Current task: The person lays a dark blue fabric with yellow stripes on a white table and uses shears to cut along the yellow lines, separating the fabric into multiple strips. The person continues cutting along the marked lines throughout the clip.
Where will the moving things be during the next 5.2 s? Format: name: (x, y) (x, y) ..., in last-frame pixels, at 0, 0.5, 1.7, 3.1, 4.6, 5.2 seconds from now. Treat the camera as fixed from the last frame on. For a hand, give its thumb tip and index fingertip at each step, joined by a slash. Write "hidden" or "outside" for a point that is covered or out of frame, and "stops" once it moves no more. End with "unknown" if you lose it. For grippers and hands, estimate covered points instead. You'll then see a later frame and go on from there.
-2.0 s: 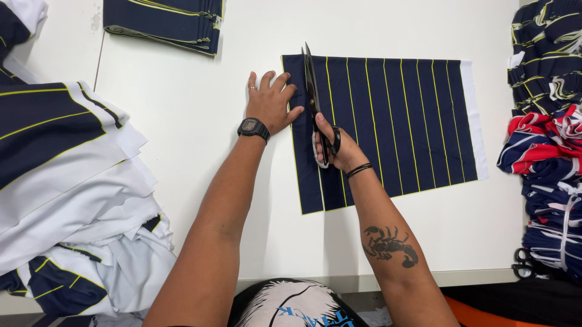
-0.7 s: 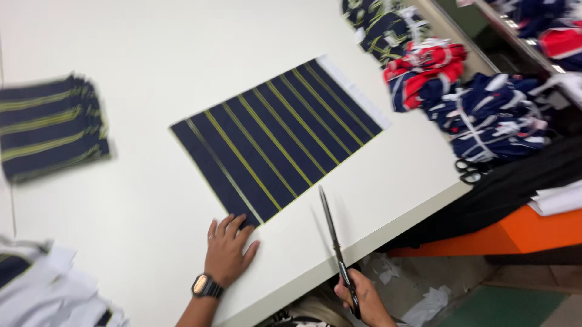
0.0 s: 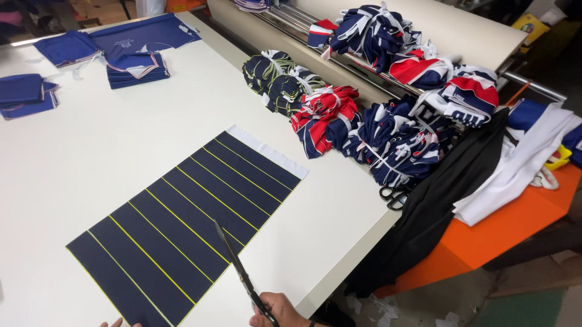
large black-handled shears: (246, 280) (261, 265) (261, 255) (261, 241) (266, 260) (258, 326)
left hand: (144, 304)/(127, 299) (144, 316)/(126, 310) (128, 314)/(116, 307) (117, 320)/(106, 312) (151, 307)/(140, 300) (180, 302)/(178, 296)
right hand: (250, 315)/(262, 316) (260, 291)/(265, 295) (255, 283)/(259, 287) (248, 271)/(259, 274) (265, 301)/(270, 296) outside

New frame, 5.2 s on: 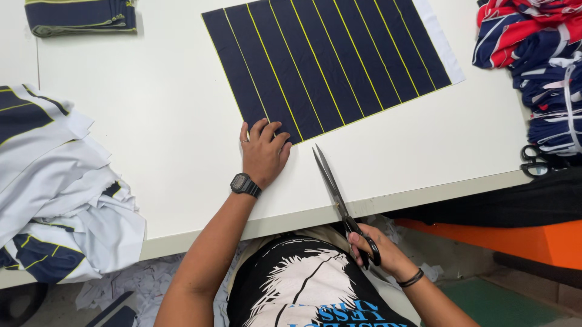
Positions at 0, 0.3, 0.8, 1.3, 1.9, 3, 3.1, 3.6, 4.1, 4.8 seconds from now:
large black-handled shears: (342, 209) (331, 196) (321, 187) (319, 184) (318, 188) (314, 174) (314, 173) (313, 175) (312, 169) (308, 157)
left hand: (288, 146)/(287, 140) (287, 148)/(285, 143) (285, 151)/(282, 147) (285, 152)/(282, 147) (286, 154)/(282, 148) (288, 156)/(283, 151) stops
right hand: (350, 232)/(352, 243) (337, 216)/(340, 229) (328, 208)/(331, 223) (327, 207)/(331, 223) (322, 209)/(330, 226) (322, 193)/(326, 211) (323, 193)/(326, 211) (317, 194)/(324, 211) (320, 188)/(325, 207) (315, 174)/(319, 193)

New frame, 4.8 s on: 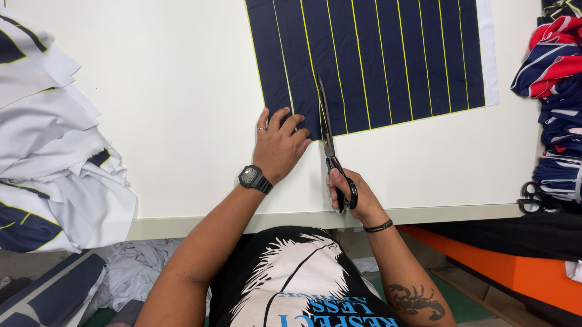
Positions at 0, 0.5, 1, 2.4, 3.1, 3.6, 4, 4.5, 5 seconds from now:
large black-handled shears: (330, 147) (328, 148) (326, 131) (322, 111) (319, 109) (316, 88) (315, 86) (314, 83) (312, 65)
left hand: (308, 143)/(305, 136) (309, 142)/(306, 136) (305, 108)/(298, 90) (305, 107)/(297, 90) (304, 88)/(296, 71) (298, 74)/(291, 55) stops
right hand: (334, 168)/(332, 186) (330, 168)/(331, 187) (331, 152)/(329, 172) (329, 124)/(326, 148) (324, 124)/(325, 148) (321, 102)/(321, 127) (319, 100)/(320, 125) (319, 96)/(320, 121) (316, 74)/(317, 103)

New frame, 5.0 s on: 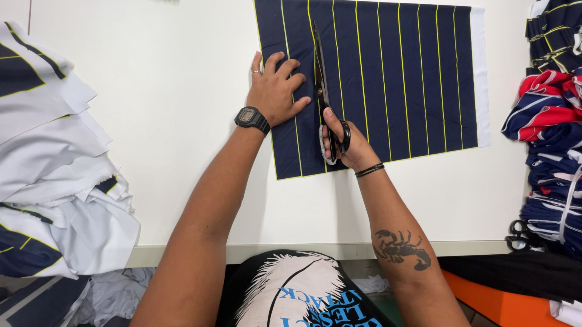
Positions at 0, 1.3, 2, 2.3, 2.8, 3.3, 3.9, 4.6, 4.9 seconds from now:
large black-handled shears: (323, 97) (325, 84) (325, 77) (325, 66) (323, 65) (355, 199) (359, 233) (353, 211) (353, 210)
left hand: (307, 101)/(300, 82) (306, 66)/(299, 42) (306, 66)/(299, 41) (306, 66)/(299, 41) (306, 66)/(299, 42) (312, 74)/(306, 50) (329, 167)/(329, 162) stops
right hand: (327, 107)/(324, 134) (329, 95)/(326, 123) (329, 87)/(326, 117) (329, 76)/(325, 106) (320, 77)/(324, 103) (359, 232)/(347, 234) (366, 260)/(353, 267) (360, 237)/(350, 248) (360, 236)/(351, 247)

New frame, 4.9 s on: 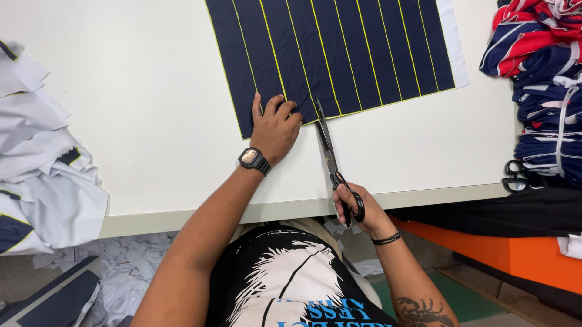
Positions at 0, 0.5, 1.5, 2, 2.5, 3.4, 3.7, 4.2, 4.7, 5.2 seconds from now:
large black-handled shears: (331, 162) (330, 161) (327, 147) (325, 148) (322, 129) (321, 120) (317, 109) (317, 108) (316, 98) (312, 88)
left hand: (298, 122)/(298, 119) (298, 122)/(298, 118) (298, 124)/(297, 118) (298, 124)/(297, 119) (298, 123)/(297, 117) (298, 124)/(296, 120) (298, 124)/(296, 121) (298, 122)/(296, 120) (293, 79)/(285, 61) (294, 79)/(285, 60)
right hand: (340, 184)/(336, 200) (336, 184)/(338, 201) (333, 164)/(332, 184) (327, 166)/(334, 185) (329, 145)/(328, 167) (328, 134)/(328, 157) (325, 123)/(325, 146) (319, 126)/(327, 145) (324, 110)/(322, 135) (320, 101)/(321, 125)

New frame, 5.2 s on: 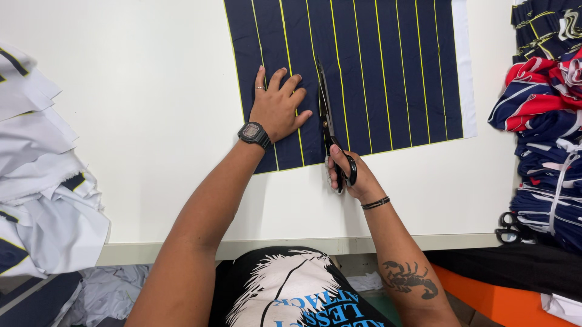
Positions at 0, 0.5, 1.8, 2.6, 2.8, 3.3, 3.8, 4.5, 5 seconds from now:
large black-handled shears: (326, 128) (327, 124) (325, 98) (322, 83) (322, 83) (320, 70) (321, 61) (322, 62) (320, 53)
left hand: (309, 115)/(302, 94) (308, 115)/(301, 94) (306, 72)/(299, 50) (305, 72)/(298, 51) (305, 72)/(298, 51) (304, 72)/(298, 50) (305, 74)/(298, 52) (308, 46)/(300, 19) (306, 51)/(298, 22)
right hand: (334, 144)/(331, 166) (334, 137)/(330, 161) (329, 109)/(327, 136) (327, 94)/(326, 122) (324, 96)/(326, 122) (325, 82)/(324, 111) (327, 70)/(324, 101) (324, 72)/(325, 101) (319, 66)/(323, 93)

